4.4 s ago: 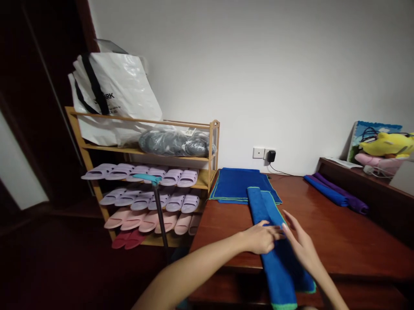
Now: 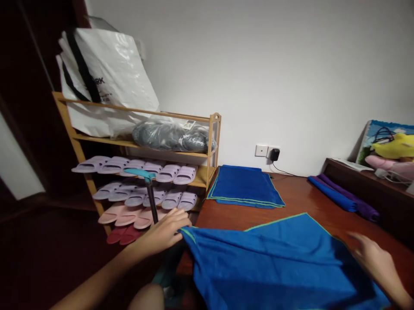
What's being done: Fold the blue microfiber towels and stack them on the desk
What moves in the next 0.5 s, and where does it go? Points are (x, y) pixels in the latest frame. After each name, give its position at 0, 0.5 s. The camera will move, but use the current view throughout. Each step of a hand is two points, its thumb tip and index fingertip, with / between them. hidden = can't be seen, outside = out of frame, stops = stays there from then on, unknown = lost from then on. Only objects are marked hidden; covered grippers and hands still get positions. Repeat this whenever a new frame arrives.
blue microfiber towel with green trim: (285, 265) (271, 266)
left hand: (184, 229)/(189, 231) (172, 230)/(176, 230)
right hand: (341, 237)/(335, 227) (313, 227)/(310, 221)

